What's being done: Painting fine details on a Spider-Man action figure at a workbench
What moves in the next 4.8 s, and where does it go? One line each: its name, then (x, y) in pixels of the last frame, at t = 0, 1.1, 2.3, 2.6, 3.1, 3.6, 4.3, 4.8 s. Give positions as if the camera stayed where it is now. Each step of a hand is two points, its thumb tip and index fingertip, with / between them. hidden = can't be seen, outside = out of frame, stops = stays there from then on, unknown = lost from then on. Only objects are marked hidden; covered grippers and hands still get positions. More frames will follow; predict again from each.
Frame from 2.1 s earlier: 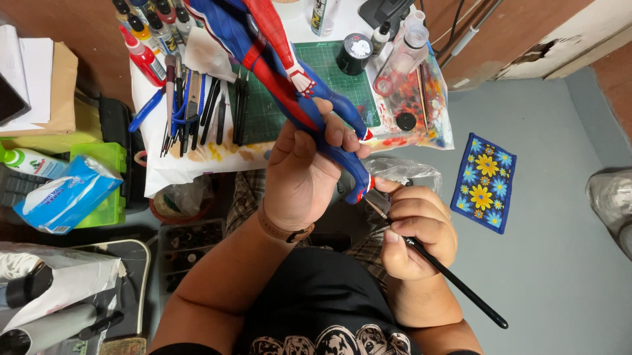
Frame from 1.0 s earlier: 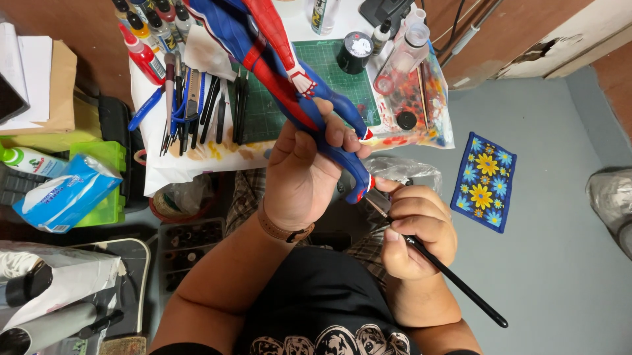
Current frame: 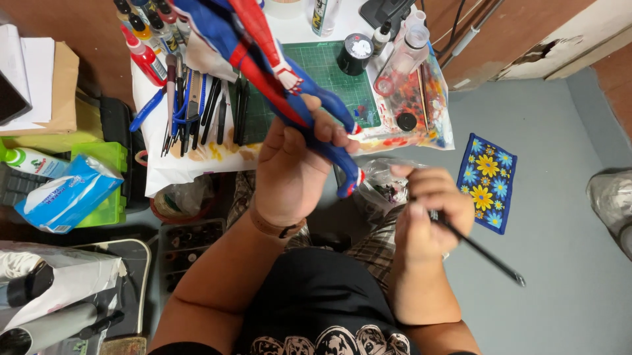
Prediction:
Spider-Man action figure: (262, 69) (247, 54) (247, 68) stops
black fine-tip paintbrush: (459, 237) (416, 139) (410, 255) stops
left hand: (295, 136)/(314, 106) (277, 124)/(299, 104) (282, 142)/(304, 114) stops
right hand: (407, 200)/(414, 203) (386, 128)/(392, 125) (367, 227)/(371, 225) (364, 226)/(369, 225) (365, 227)/(371, 225) (366, 227)/(369, 225) (368, 225)/(373, 223) (369, 223)/(374, 222)

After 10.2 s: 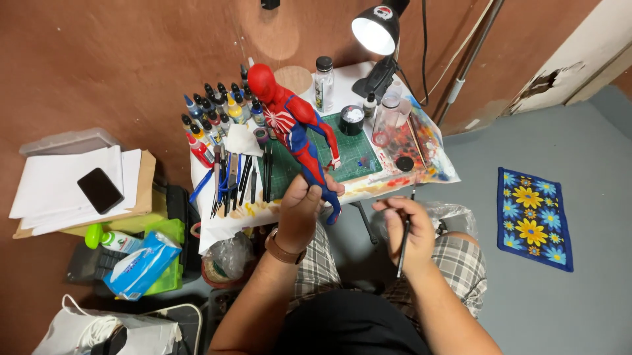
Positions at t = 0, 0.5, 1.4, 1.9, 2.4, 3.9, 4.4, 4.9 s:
Spider-Man action figure: (298, 141) (306, 142) (327, 141) (328, 147) (307, 177) (292, 96) stops
black fine-tip paintbrush: (406, 235) (380, 231) (365, 211) (378, 217) (373, 232) (383, 258) (390, 259) (389, 258)
left hand: (316, 183)/(330, 183) (327, 184)/(339, 182) (340, 184)/(344, 165) (304, 198)/(300, 177) (319, 212)/(313, 203) (297, 133)/(289, 122) (249, 166)/(243, 155) (244, 142)/(238, 134)
right hand: (391, 212)/(391, 203) (354, 209)/(369, 198) (340, 191)/(357, 192) (344, 207)/(366, 204) (342, 223)/(361, 221) (370, 248)/(374, 246) (374, 245)/(379, 243) (374, 245)/(378, 242)

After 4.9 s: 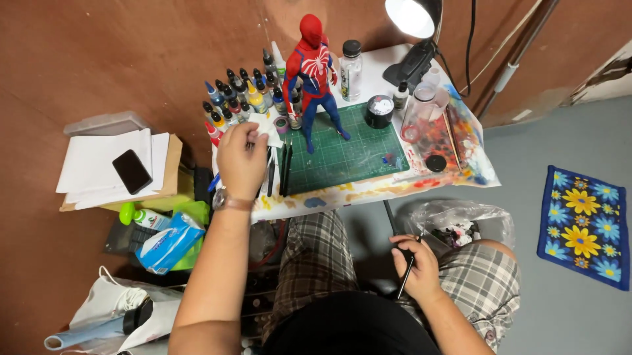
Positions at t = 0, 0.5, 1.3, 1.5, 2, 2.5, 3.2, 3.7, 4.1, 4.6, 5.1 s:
black fine-tip paintbrush: (410, 266) (411, 264) (421, 271) (398, 275) (381, 283) (394, 285) (410, 260) (446, 248) (478, 233) stops
blue paint dropper bottle: (279, 102) (270, 119) (251, 152) (304, 244) (345, 266) (358, 268) (366, 245) (376, 234) (363, 160) (371, 158) (371, 158)
black paint bottle cap: (278, 92) (261, 110) (227, 146) (289, 226) (356, 261) (373, 264) (389, 243) (426, 227) (459, 216) stops
left hand: (263, 135)/(258, 126) (273, 95)/(272, 95) (236, 147)/(238, 140) (280, 222)/(298, 219) (352, 278)/(356, 253) (363, 280)/(369, 258) (377, 256)/(381, 235) (376, 228)/(385, 236) (363, 168)/(366, 150) stops
right hand: (395, 251)/(399, 249) (395, 251)/(399, 248) (411, 250)/(402, 244) (383, 253)/(376, 246) (358, 266)/(366, 266) (374, 267)/(381, 262) (384, 252)/(384, 232) (422, 232)/(418, 221) (451, 221)/(457, 210) (458, 222)/(463, 213) (456, 222)/(461, 213)

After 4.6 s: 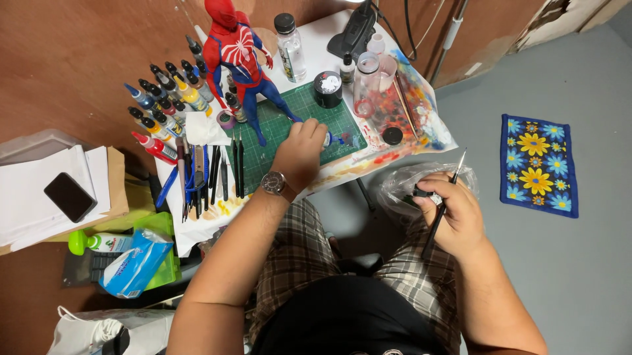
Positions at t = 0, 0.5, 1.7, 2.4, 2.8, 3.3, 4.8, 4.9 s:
black fine-tip paintbrush: (443, 203) (441, 204) (372, 183) (390, 241) (382, 238) (372, 236) (409, 244) (409, 247)
blue paint dropper bottle: (325, 140) (325, 140) (338, 175) (344, 237) (337, 235) (334, 231) (156, 151) (155, 149)
black paint bottle cap: (423, 191) (420, 191) (350, 172) (362, 229) (357, 227) (345, 227) (150, 144) (148, 143)
left hand: (322, 148)/(323, 131) (321, 147)/(321, 131) (338, 179)/(341, 161) (342, 247)/(349, 227) (332, 248)/(336, 226) (336, 245)/(330, 219) (175, 154)/(150, 152) (176, 152)/(150, 151)
right hand: (417, 195)/(421, 185) (416, 195)/(419, 185) (352, 175)/(347, 166) (362, 237)/(369, 226) (357, 234)/(362, 220) (346, 228)/(358, 225) (387, 228)/(387, 213) (389, 225)/(386, 209)

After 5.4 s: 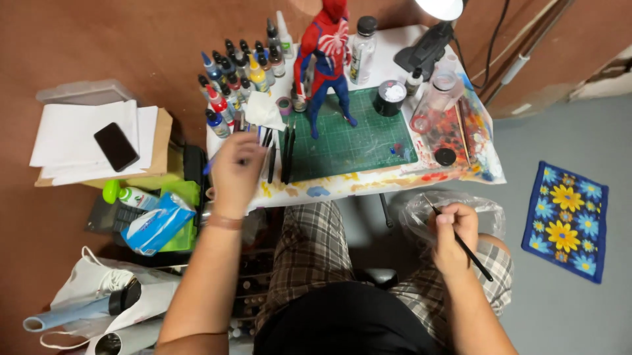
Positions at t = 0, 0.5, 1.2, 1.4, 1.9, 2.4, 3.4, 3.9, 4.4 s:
Spider-Man action figure: (329, 67) (328, 64) (325, 70) (316, 67) (303, 82) (284, 81) (297, 123) (291, 137) (289, 141)
black fine-tip paintbrush: (459, 240) (475, 242) (436, 164) (435, 162) (432, 161) (458, 174) (487, 292) (475, 302) (474, 298)
left hand: (263, 148)/(253, 137) (324, 112)/(312, 95) (321, 113)/(313, 98) (320, 120)/(309, 115) (325, 140)/(319, 136) (314, 143)/(316, 129) (338, 174)/(353, 160) (342, 185)/(351, 169) (342, 188)/(348, 170)
right hand: (445, 216)/(444, 211) (456, 222)/(454, 217) (418, 160)/(416, 155) (419, 159)/(417, 155) (416, 157)/(413, 154) (439, 167)/(437, 159) (423, 254)/(427, 252) (416, 265)/(420, 262) (422, 261)/(425, 257)

